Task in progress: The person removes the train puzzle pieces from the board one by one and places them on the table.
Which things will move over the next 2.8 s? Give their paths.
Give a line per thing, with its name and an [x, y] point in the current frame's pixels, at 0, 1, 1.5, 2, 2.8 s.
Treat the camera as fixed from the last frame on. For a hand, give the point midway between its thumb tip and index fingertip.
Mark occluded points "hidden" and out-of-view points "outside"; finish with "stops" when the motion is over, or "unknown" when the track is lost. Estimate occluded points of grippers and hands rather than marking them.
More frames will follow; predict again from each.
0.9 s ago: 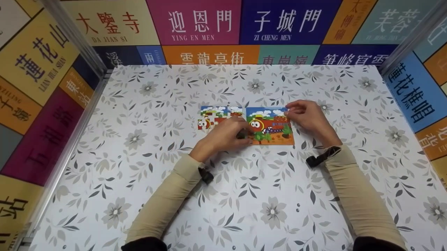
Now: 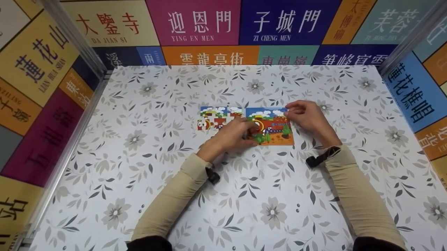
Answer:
green cactus puzzle piece: [257, 137] [256, 136] [246, 125] [228, 123] [208, 131]
left hand: [262, 134] [259, 133] [251, 118] [233, 117] [212, 125]

